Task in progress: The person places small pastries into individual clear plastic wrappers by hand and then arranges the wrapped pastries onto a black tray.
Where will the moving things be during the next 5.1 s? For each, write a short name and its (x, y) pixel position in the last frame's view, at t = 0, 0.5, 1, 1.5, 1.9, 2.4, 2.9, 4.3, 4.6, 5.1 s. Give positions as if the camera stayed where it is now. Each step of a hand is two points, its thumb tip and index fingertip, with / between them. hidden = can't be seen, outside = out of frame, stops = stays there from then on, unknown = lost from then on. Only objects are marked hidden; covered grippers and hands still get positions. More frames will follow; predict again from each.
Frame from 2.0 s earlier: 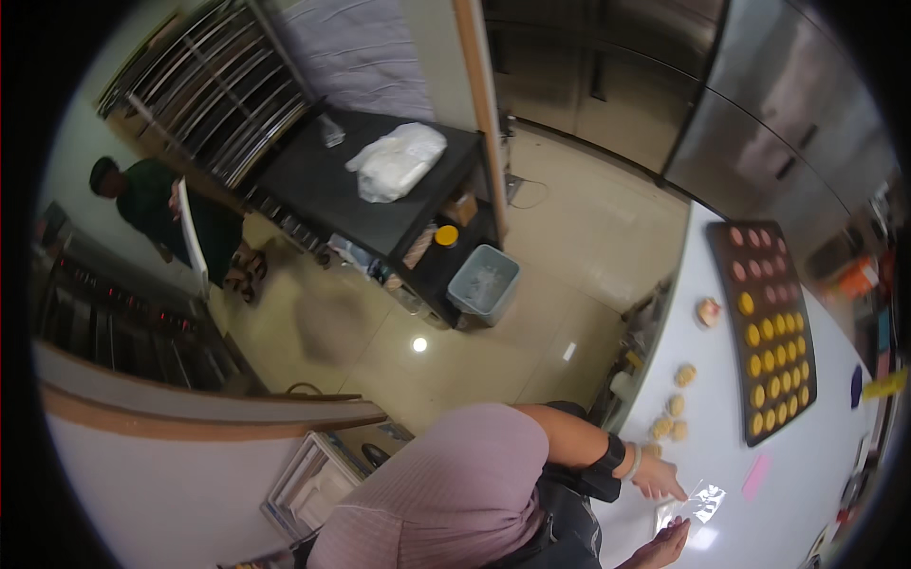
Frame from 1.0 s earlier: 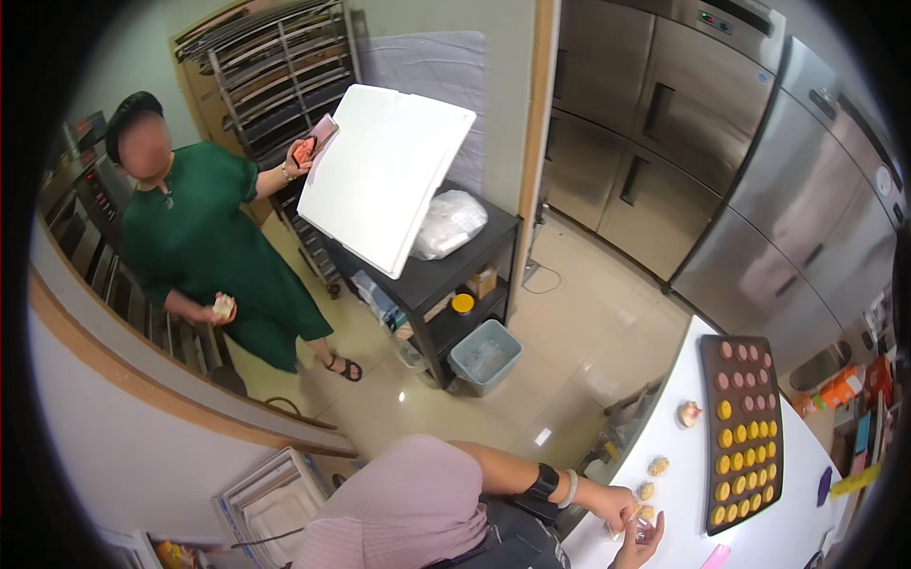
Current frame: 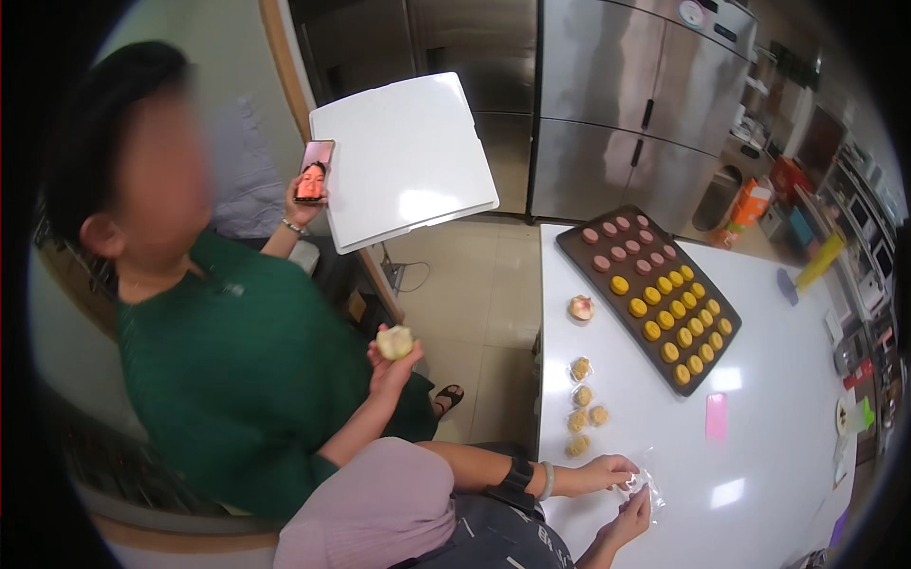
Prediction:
small golden pastry: (578, 445) (578, 445) (578, 445) (578, 445) (578, 445) (578, 445) (578, 445) (591, 457) (622, 463) (634, 468)
clear plastic wrapper: (635, 484) (636, 478) (593, 387) (579, 393) (595, 399) (601, 436) (546, 413) (558, 403) (595, 422) (620, 439)
left hand: (633, 474)/(637, 475) (625, 477)/(627, 484) (588, 386)/(589, 395) (572, 389)/(577, 391) (587, 397)/(591, 405) (593, 424)/(592, 432) (546, 410)/(548, 417) (559, 401)/(564, 404) (594, 407)/(598, 413) (614, 426)/(616, 432)
right hand: (643, 491)/(640, 485) (634, 503)/(647, 500) outside outside (607, 556)/(616, 553) (604, 456)/(602, 450) (589, 457)/(602, 448) (583, 463)/(599, 451) (609, 472)/(636, 457) (620, 477)/(649, 463)

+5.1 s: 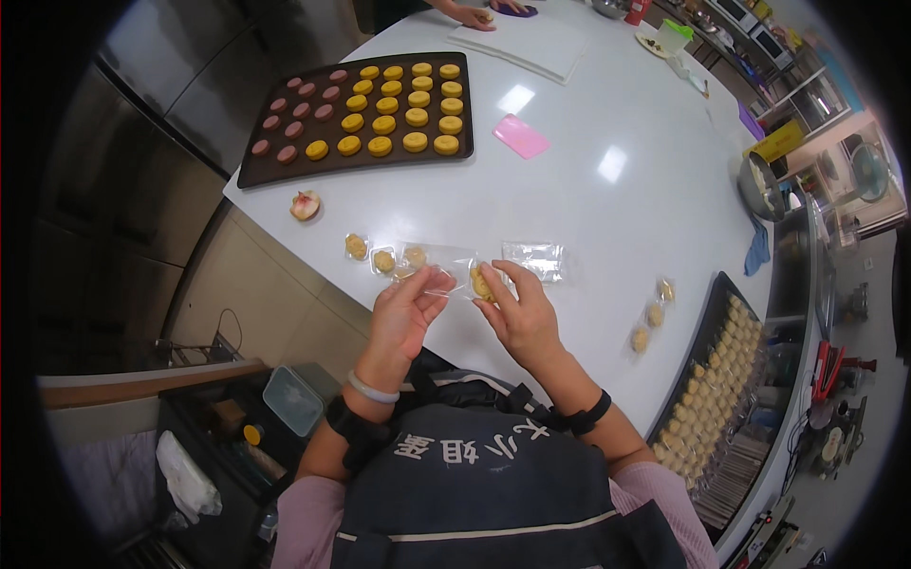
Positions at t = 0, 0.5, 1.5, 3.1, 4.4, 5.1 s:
small golden pastry: (483, 282) (476, 291) (483, 283) (497, 285) (494, 280) (482, 300)
clear plastic wrapper: (443, 270) (434, 264) (438, 253) (446, 255) (462, 247) (462, 273)
left hand: (423, 269)/(433, 268) (432, 268)/(442, 267) (447, 253)/(455, 252) (458, 262)/(464, 262) (481, 266)/(484, 263) (480, 286)/(486, 282)
right hand: (484, 300)/(490, 264) (479, 313)/(483, 278) (482, 300)/(497, 265) (490, 307)/(508, 285) (492, 298)/(511, 280) (506, 316)/(512, 278)

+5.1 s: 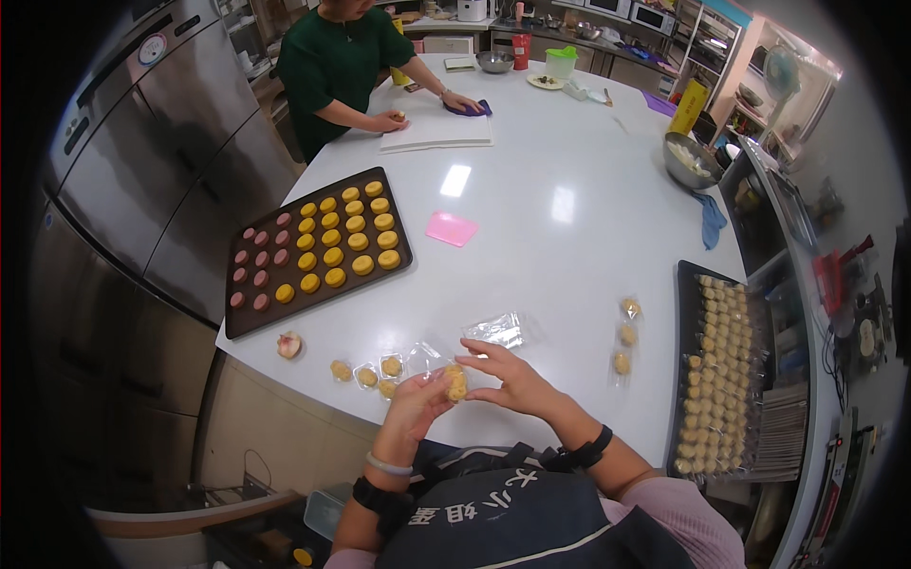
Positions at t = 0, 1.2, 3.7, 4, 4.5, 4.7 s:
small golden pastry: (454, 383) (479, 364) (622, 395) stops
clear plastic wrapper: (433, 366) (476, 364) (621, 401) stops
clear plastic wrapper: hidden hidden (499, 331) (496, 340) (492, 351) (489, 351)
left hand: (444, 373)/(450, 367) (480, 389)/(455, 351) (426, 406)/(425, 391) (477, 399)/(469, 373) (487, 398)/(478, 364) (488, 398)/(482, 364)
right hand: (472, 390)/(463, 358) (499, 377)/(502, 374) (518, 329)/(528, 320) (523, 332)/(530, 335) (511, 349)/(514, 350) (505, 354)/(515, 355)

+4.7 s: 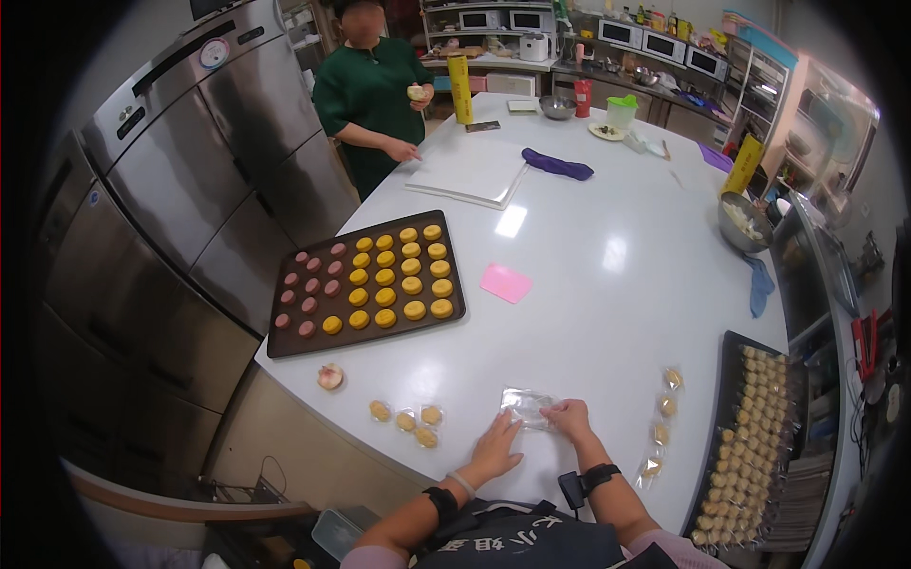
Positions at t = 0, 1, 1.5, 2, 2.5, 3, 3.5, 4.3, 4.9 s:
small golden pastry: (431, 415) (431, 415) (431, 415) (460, 412) (465, 434) (467, 437) (471, 434) (482, 429) (510, 444)
clear plastic wrapper: (528, 408) (492, 450) (415, 468) (402, 463) (430, 434) (439, 424) (431, 419) (453, 407) (491, 429)
left hand: (521, 455)/(520, 421) (493, 457)/(494, 459) (414, 476)/(421, 476) (407, 465)/(413, 464) (423, 431)/(430, 430) (432, 423)/(442, 419) (446, 420)/(451, 415) (467, 419)/(476, 415) (503, 442)/(510, 443)
right hand: (544, 414)/(553, 415) (500, 444)/(497, 432) (446, 426)/(436, 407) (473, 421)/(462, 401) (478, 448)/(473, 419) (479, 453)/(476, 424) (484, 447)/(484, 420) (490, 441)/(494, 411) (518, 457)/(514, 433)

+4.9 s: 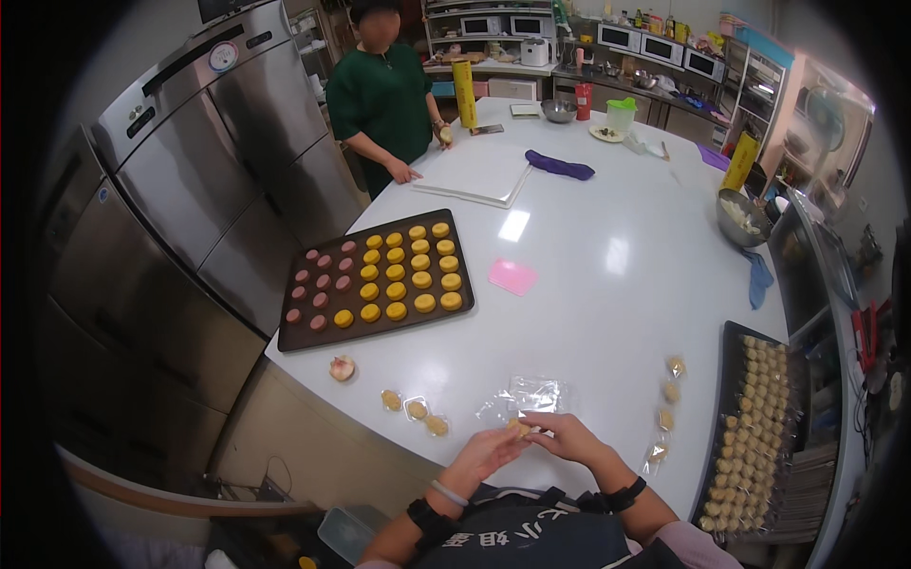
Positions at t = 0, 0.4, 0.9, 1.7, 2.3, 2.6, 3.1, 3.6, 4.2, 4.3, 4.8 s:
small golden pastry: (521, 428) (526, 423) (643, 382) stops
small golden pastry: (437, 425) (437, 425) (437, 425) (437, 425) (437, 425) (437, 425) (446, 423) (459, 420) (480, 411) stops
clear plastic wrapper: (503, 414) (524, 423) (641, 384) stops
clear plastic wrapper: hidden hidden hidden (528, 395) (538, 404) (471, 442) (402, 450) (410, 436) (449, 408) stops
left hand: (514, 427)/(521, 429) (540, 433)/(546, 441) (518, 420)/(513, 410) (523, 434)/(521, 399) (530, 407)/(532, 403) (472, 449)/(474, 452) (403, 452)/(409, 447) (410, 434)/(414, 432) (438, 412)/(446, 409) (441, 412)/(448, 408) (451, 405)/(458, 404)
right hand: (530, 441)/(525, 417) (551, 426)/(550, 425) (644, 394)/(646, 387) (543, 398)/(551, 406) (554, 397)/(554, 397) (479, 424)/(482, 414) (455, 434)/(443, 419) (467, 432)/(457, 414) (485, 426)/(479, 404) (487, 424)/(481, 402) (488, 427)/(488, 408)

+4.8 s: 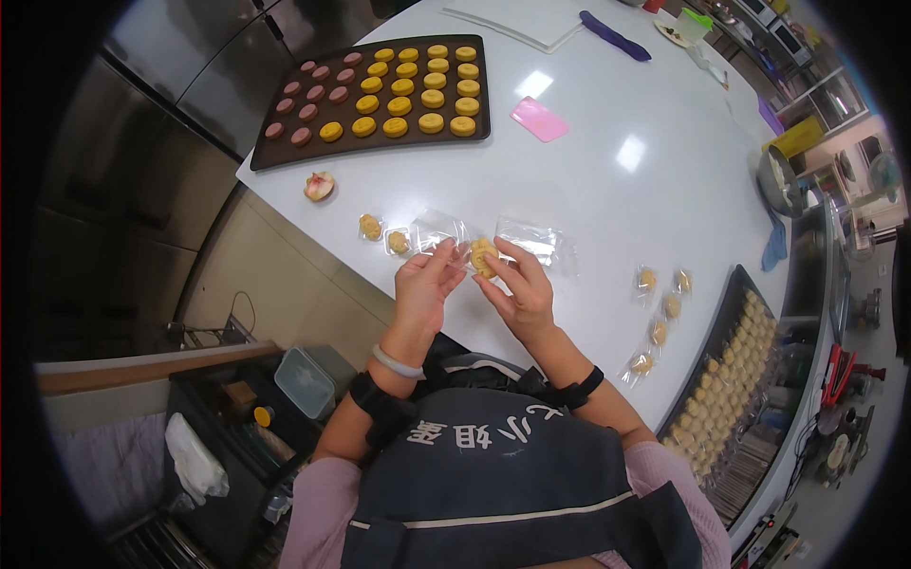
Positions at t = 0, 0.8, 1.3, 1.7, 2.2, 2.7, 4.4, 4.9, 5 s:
small golden pastry: (645, 279) (645, 279) (645, 279) (645, 279) (645, 279) (645, 279) (746, 466) (803, 417) (807, 390)
small golden pastry: (483, 256) (494, 253) (514, 275) (547, 289) (540, 294) (500, 282) (716, 351) stops
clear plastic wrapper: (645, 283) (645, 283) (645, 283) (645, 283) (645, 283) (645, 283) (745, 466) (802, 418) (807, 390)
clear plastic wrapper: (441, 236) (471, 228) (510, 274) (545, 287) (538, 292) (499, 282) (714, 351) stops
left hand: (444, 242)/(451, 242) (482, 243)/(490, 249) (514, 286)/(517, 296) (541, 310)/(543, 313) (544, 316)/(541, 324) (499, 296)/(499, 304) (710, 349)/(707, 356) (707, 361)/(694, 372) (691, 366)/(679, 378)
right hand: (483, 278)/(490, 254) (494, 273)/(508, 243) (522, 298)/(528, 289) (551, 309)/(560, 284) (550, 315)/(553, 299) (557, 301)/(563, 271) (733, 478)/(745, 472) (798, 428)/(807, 423) (802, 401)/(812, 395)

